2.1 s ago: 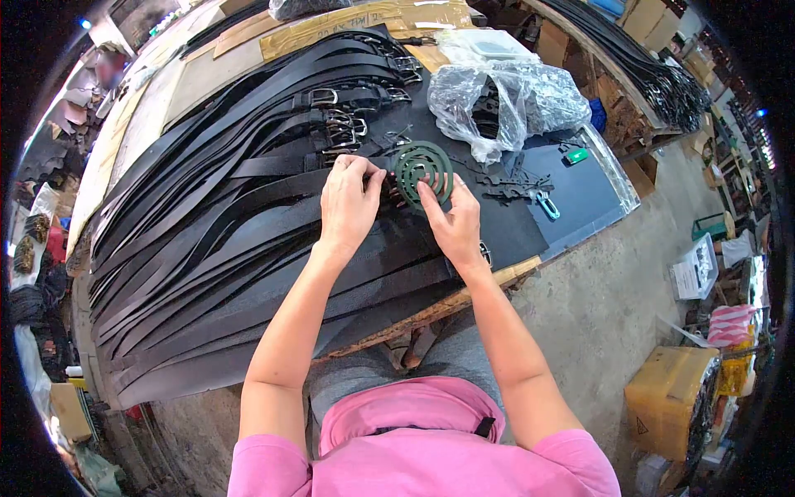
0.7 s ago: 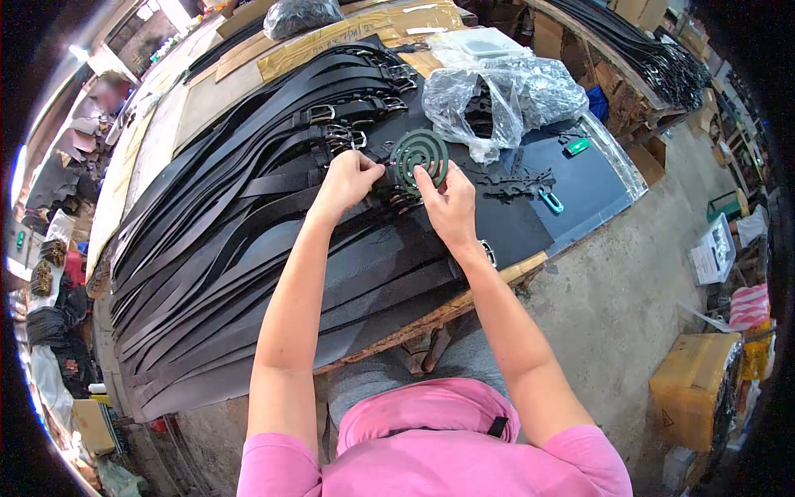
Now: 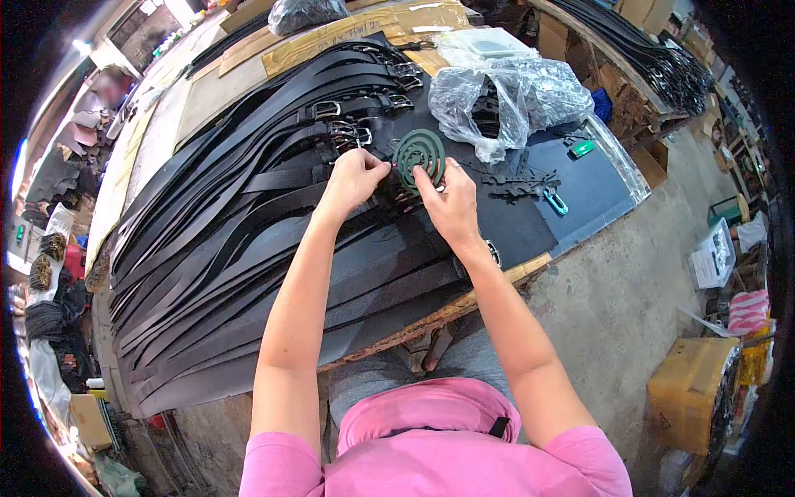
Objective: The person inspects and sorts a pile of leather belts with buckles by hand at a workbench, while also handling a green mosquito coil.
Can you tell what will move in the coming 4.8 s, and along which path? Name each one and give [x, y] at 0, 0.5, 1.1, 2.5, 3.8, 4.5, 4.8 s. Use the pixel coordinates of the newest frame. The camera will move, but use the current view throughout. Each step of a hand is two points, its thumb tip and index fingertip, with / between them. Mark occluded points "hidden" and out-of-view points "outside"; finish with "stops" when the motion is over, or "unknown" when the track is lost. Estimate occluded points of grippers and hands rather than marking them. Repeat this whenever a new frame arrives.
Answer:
green mosquito coil: [420, 160] [419, 160] [418, 159] [443, 142] [494, 169] [470, 189] [431, 186]
black leather belt with buckle: [258, 216] [257, 216] [256, 216] [246, 224] [262, 313] [304, 308] [304, 308]
left hand: [388, 165]/[376, 172] [386, 167]/[378, 171] [383, 166]/[376, 172] [376, 191]/[375, 171] [87, 364]/[78, 351] [262, 251]/[258, 240] [370, 222]/[363, 205]
right hand: [419, 173]/[426, 173] [419, 173]/[425, 174] [418, 170]/[424, 171] [453, 147]/[432, 144] [512, 173]/[492, 190] [475, 202]/[473, 200] [434, 200]/[436, 199]

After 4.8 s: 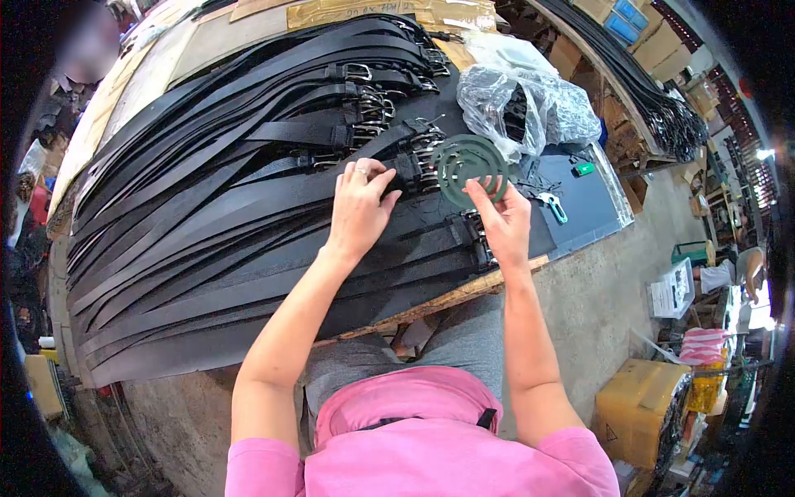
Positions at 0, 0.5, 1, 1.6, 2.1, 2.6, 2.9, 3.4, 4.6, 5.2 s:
green mosquito coil: [471, 171] [441, 161] [421, 174] [444, 159] [456, 149] [438, 156] [437, 156] [450, 168] [443, 172] [412, 160]
left hand: [394, 194]/[392, 175] [392, 180]/[387, 176] [386, 181]/[380, 177] [395, 200]/[394, 190] [412, 153]/[408, 144] [402, 156]/[397, 154] [402, 156]/[397, 155] [401, 171]/[405, 162] [396, 170]/[396, 165] [378, 167]/[376, 161]
right hand: [472, 185]/[472, 184] [442, 177]/[444, 175] [424, 190]/[431, 184] [447, 173]/[450, 170] [456, 163]/[459, 163] [442, 168]/[446, 165] [438, 170]/[446, 166] [450, 183]/[456, 179] [444, 186]/[451, 183] [413, 173]/[421, 170]

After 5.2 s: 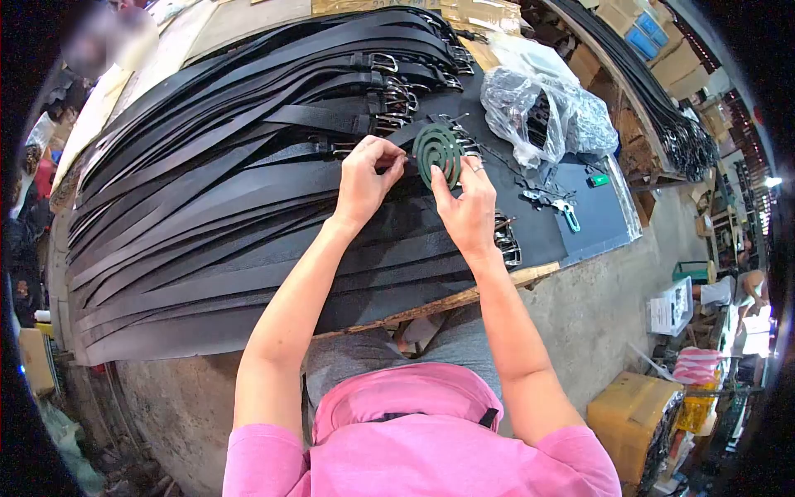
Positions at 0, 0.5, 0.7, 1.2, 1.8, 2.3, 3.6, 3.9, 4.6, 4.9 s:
green mosquito coil: [437, 157] [431, 161] [446, 156] [488, 150] [473, 146] [463, 147] [473, 146] [491, 150] [474, 165] [471, 166]
black leather belt with buckle: [258, 191] [252, 192] [252, 191] [267, 188] [276, 171] [276, 177] [279, 195] [285, 192] [291, 196] [290, 197]
left hand: [401, 160]/[399, 154] [401, 159]/[398, 154] [405, 167]/[402, 154] [412, 168]/[417, 157] [422, 155]/[414, 148] [415, 136]/[408, 136] [420, 155]/[421, 144] [435, 171]/[436, 155] [433, 161]/[428, 157] [432, 160]/[428, 156]
right hand: [437, 170]/[445, 167] [433, 173]/[441, 170] [445, 170]/[453, 164] [484, 163]/[488, 162] [474, 150]/[465, 146] [465, 153]/[458, 150] [474, 151]/[466, 148] [488, 157]/[482, 158] [474, 177]/[477, 176] [472, 178]/[476, 177]

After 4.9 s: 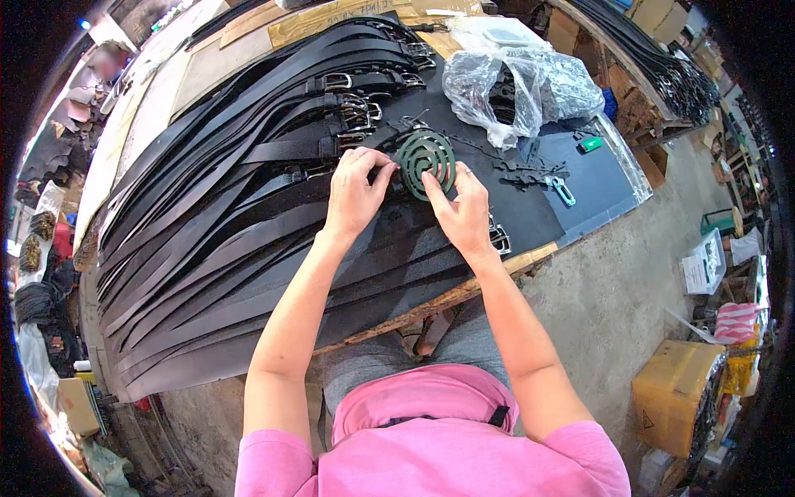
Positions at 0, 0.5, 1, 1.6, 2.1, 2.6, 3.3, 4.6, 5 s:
green mosquito coil: [426, 164] [430, 144] [433, 146] [424, 152] [423, 151] [410, 164] [427, 142] [507, 191] [510, 203]
black leather belt with buckle: [265, 231] [260, 228] [261, 228] [261, 229] [261, 230] [258, 232] [241, 243] [305, 288] [317, 284]
left hand: [390, 167]/[385, 164] [393, 164]/[380, 147] [392, 159]/[378, 153] [388, 157]/[379, 158] [382, 158]/[374, 158] [370, 167]/[366, 169] [381, 185]/[372, 164] [109, 348]/[96, 322] [139, 347]/[135, 333]
right hand: [429, 176]/[435, 174] [431, 150]/[431, 154] [433, 154]/[431, 156] [426, 162]/[428, 162] [425, 162]/[427, 160] [415, 173]/[417, 165] [440, 145]/[428, 141] [525, 195]/[512, 196] [527, 209]/[514, 207]

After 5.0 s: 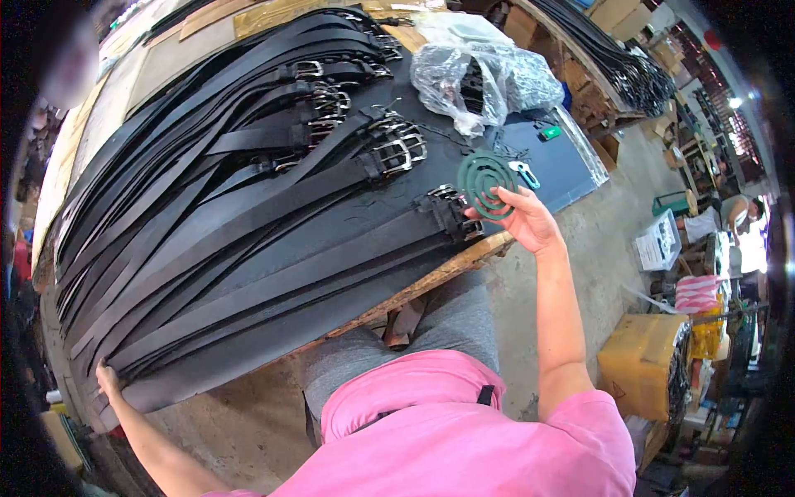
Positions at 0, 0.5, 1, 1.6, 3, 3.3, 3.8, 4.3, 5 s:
green mosquito coil: [486, 185] [586, 201] [593, 211] [413, 161] [410, 134] [403, 143] [392, 150] [396, 149] [400, 167]
left hand: [105, 369]/[99, 354] [116, 283]/[110, 264] [365, 194]/[361, 174] [351, 186]/[348, 180] [369, 149]/[354, 152] [367, 151]/[360, 153] [359, 155]/[354, 159] [360, 164]/[356, 160] [361, 184]/[364, 167]
right hand: [502, 191]/[489, 190] [598, 198]/[584, 201] [601, 214]/[590, 218] [424, 180]/[431, 180] [411, 148]/[419, 151] [407, 156]/[414, 157] [399, 163]/[403, 159] [401, 165]/[408, 163] [402, 182]/[413, 182]

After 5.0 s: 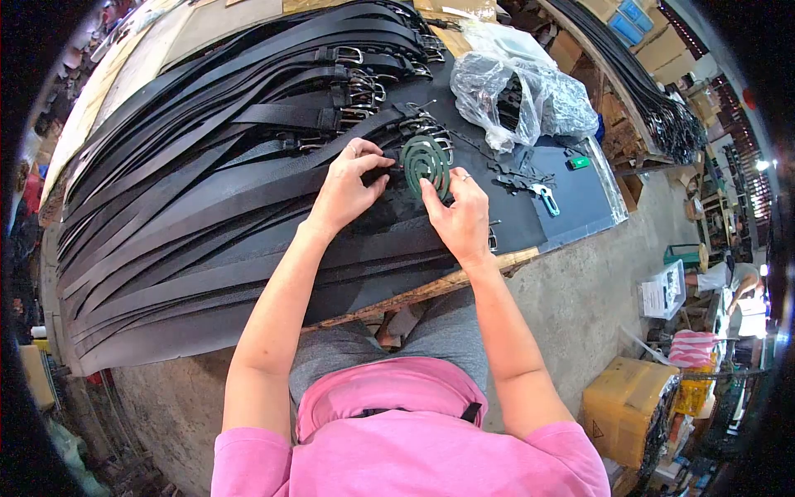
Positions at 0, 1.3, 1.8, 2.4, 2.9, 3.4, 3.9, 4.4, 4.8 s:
green mosquito coil: [425, 169] [425, 170] [425, 170] [441, 163] [410, 151] [396, 156] [397, 158] [418, 157] [421, 170]
left hand: [383, 179]/[388, 162] [368, 179]/[380, 161] [365, 177]/[378, 163] [395, 174]/[385, 148] [367, 155]/[362, 157] [364, 154]/[359, 157] [363, 156]/[357, 157] [379, 182]/[375, 154] [379, 180]/[378, 155]
right hand: [424, 185]/[435, 186] [426, 184]/[435, 187] [427, 183]/[433, 182] [441, 178]/[445, 176] [412, 165]/[417, 164] [398, 170]/[403, 167] [398, 172]/[403, 169] [419, 172]/[423, 168] [423, 184]/[428, 181]

